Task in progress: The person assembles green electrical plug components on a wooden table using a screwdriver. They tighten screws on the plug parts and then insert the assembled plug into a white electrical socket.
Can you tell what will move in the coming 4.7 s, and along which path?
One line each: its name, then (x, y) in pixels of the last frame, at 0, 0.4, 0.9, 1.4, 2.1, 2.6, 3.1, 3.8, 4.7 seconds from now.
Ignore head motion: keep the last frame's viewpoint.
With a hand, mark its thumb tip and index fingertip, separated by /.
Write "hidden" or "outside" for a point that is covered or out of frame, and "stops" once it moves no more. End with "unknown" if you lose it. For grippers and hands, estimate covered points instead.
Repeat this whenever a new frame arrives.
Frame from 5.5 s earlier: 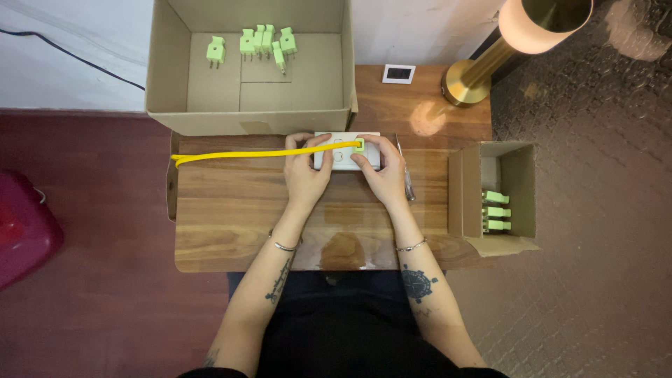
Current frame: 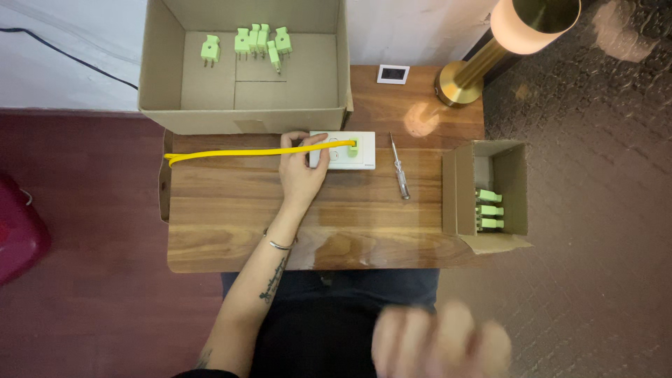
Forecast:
right hand: outside (366, 160)/(368, 153) (352, 151)/(357, 133) stops

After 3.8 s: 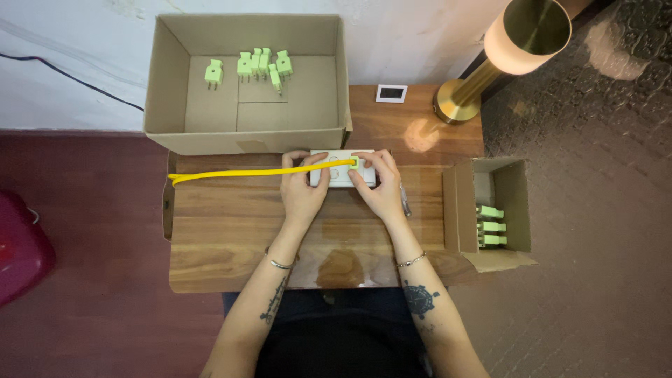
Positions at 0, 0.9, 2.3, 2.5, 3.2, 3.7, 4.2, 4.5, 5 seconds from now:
left hand: (326, 169)/(325, 154) (326, 169)/(326, 154) (326, 170)/(326, 154) (326, 170)/(326, 155) (326, 170)/(327, 156) (337, 177)/(333, 157) (344, 181)/(336, 160) stops

